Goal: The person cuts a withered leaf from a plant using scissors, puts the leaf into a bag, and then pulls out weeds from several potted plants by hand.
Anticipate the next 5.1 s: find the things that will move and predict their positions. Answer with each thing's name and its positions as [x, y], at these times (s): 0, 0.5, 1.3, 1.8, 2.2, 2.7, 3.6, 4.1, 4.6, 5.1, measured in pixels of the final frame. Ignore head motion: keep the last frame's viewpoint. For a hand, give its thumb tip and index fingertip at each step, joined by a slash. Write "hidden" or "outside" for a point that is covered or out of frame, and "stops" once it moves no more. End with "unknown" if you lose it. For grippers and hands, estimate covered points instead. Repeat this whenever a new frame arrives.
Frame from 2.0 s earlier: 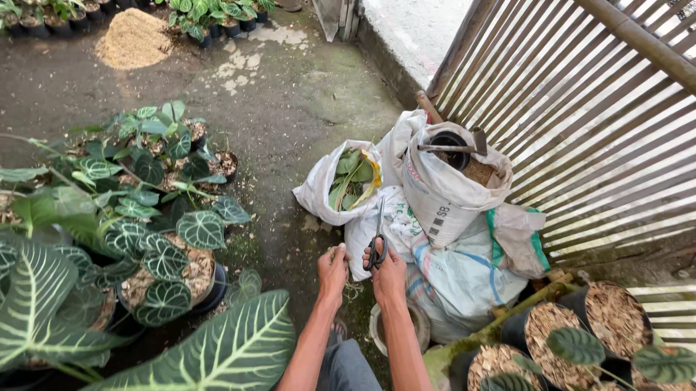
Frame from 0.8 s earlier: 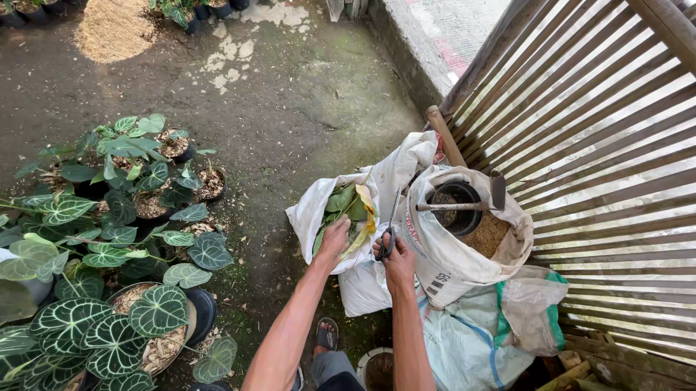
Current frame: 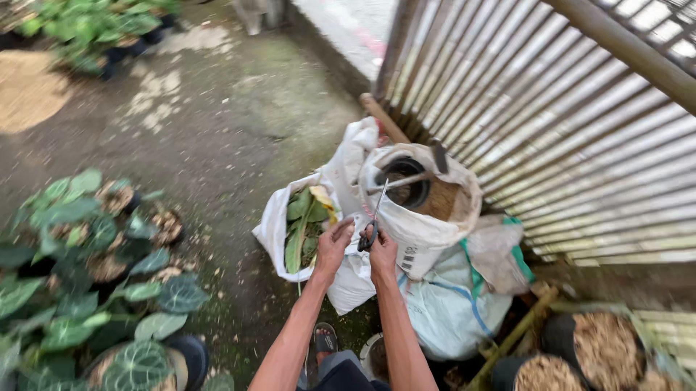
black-handled scissors: [373, 224] [422, 272] [539, 389] [541, 372] [550, 377] [541, 376] [540, 377] [540, 377] [540, 377] hidden
left hand: [351, 229]/[351, 219] [403, 262]/[404, 250] outside/[526, 387] outside/[535, 364] outside/[545, 370] [535, 383]/[550, 367] outside outside outside outside
right hand: [370, 226]/[365, 228] [423, 268]/[423, 264] outside/[527, 390] outside outside outside outside outside outside outside

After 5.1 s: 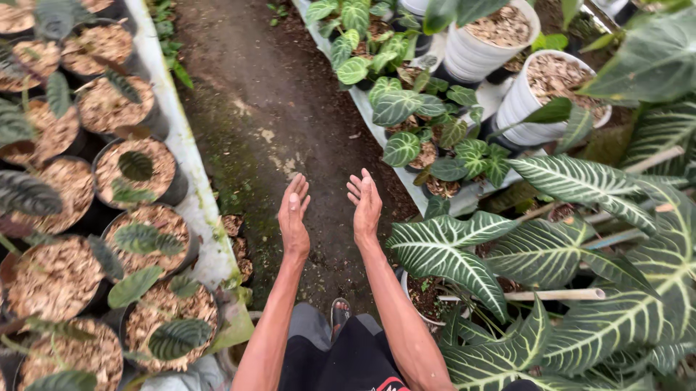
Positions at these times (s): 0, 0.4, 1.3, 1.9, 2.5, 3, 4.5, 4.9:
left hand: [291, 194]/[298, 176] [361, 150]/[356, 144] [455, 108]/[460, 98] [496, 110]/[505, 113] [457, 162]/[468, 166] [426, 226]/[434, 232] [430, 255]/[440, 258] [425, 254]/[436, 257]
right hand: [368, 181]/[365, 170] [425, 162]/[426, 154] [495, 147]/[488, 143] [511, 147]/[511, 147] [456, 183]/[463, 190] [433, 246]/[439, 251] [425, 284]/[433, 290] [425, 286]/[430, 287]

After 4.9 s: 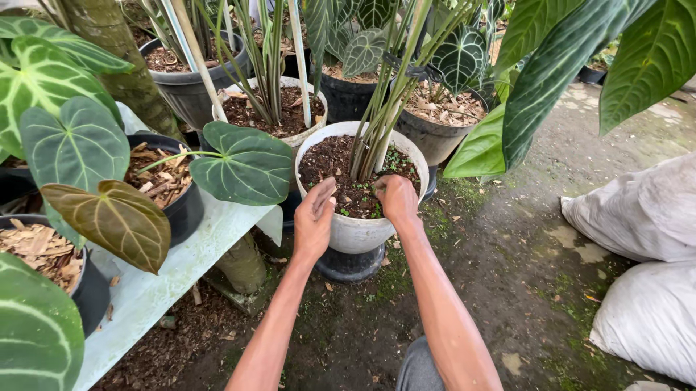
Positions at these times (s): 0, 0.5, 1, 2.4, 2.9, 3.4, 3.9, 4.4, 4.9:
bunch of small green weeds: [372, 187] [367, 183] [339, 194] [321, 185] [307, 195] stops
left hand: [333, 201]/[330, 179] [339, 206]/[335, 181] [336, 204]/[330, 183] [323, 200]/[321, 185] [310, 201]/[309, 190] stops
right hand: [379, 194]/[377, 184] [372, 185]/[372, 180] [343, 194]/[344, 185] [329, 191]/[328, 187] [338, 191]/[335, 182] [334, 191]/[335, 189] [328, 205]/[325, 198] [333, 197]/[332, 191] [335, 194]/[334, 191]

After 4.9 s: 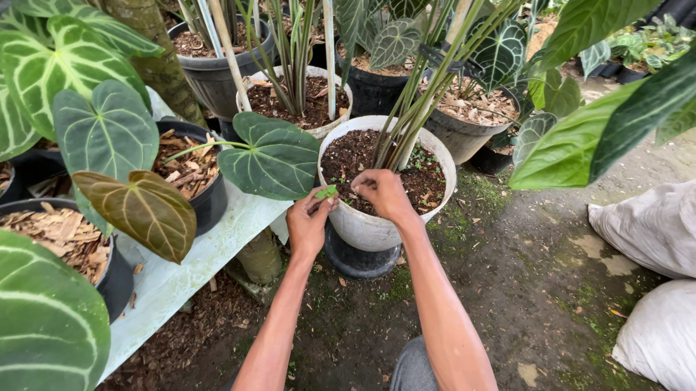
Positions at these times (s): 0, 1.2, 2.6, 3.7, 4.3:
bunch of small green weeds: [326, 192] [318, 195] [329, 215] [341, 211] [344, 215]
left hand: [330, 200]/[328, 187] [324, 203]/[320, 188] [326, 201]/[330, 210] [329, 198]/[353, 190] [331, 201]/[357, 191]
right hand: [357, 190]/[356, 187] [344, 171]/[346, 168] [367, 179]/[367, 171] [387, 190]/[386, 184] [394, 211]/[401, 206]

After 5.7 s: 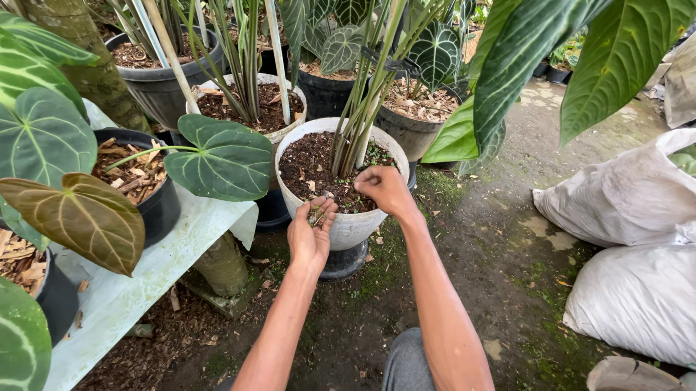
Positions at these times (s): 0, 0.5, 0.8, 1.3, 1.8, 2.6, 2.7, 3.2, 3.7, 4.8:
bunch of small green weeds: [318, 214] [316, 215] [314, 215] [313, 212] [320, 194] [320, 187] [319, 187] [320, 187] [348, 197] [365, 192]
left hand: [305, 203]/[322, 200] [304, 204]/[322, 200] [300, 203]/[320, 199] [296, 199]/[320, 192] [304, 185]/[323, 176] [301, 180]/[321, 169] [300, 180]/[321, 169] [302, 180]/[322, 168] [329, 181]/[352, 173] [350, 178]/[369, 170]
right hand: [357, 187]/[358, 183] [360, 200]/[359, 197] [360, 199]/[360, 198] [353, 192]/[353, 190] [360, 175]/[360, 168] [342, 179]/[349, 179] [346, 178]/[348, 178] [339, 173]/[339, 174] [382, 196]/[384, 188] [389, 182]/[383, 179]

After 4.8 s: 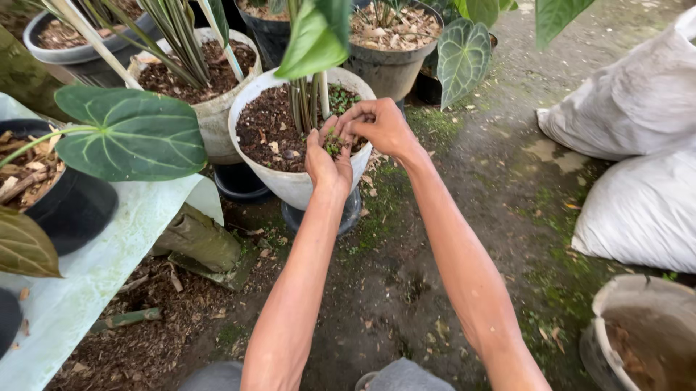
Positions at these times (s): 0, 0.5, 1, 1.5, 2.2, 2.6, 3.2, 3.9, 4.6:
bunch of small green weeds: [332, 144] [321, 137] [315, 140] [313, 144] [314, 140] stops
left hand: [312, 131]/[332, 119] [299, 130]/[316, 113] [298, 138]/[309, 121] [296, 140]/[305, 127] [298, 137]/[307, 123] [302, 133]/[307, 121] [296, 136]/[311, 119] [296, 129]/[310, 119] [298, 135]/[310, 120]
right hand: [352, 128]/[344, 126] [372, 100]/[369, 93] [341, 111]/[337, 101] [333, 109]/[338, 104] [331, 109]/[335, 107] [321, 112]/[321, 115] [336, 103]/[333, 88] [343, 91]/[342, 90] [343, 96]/[344, 94]

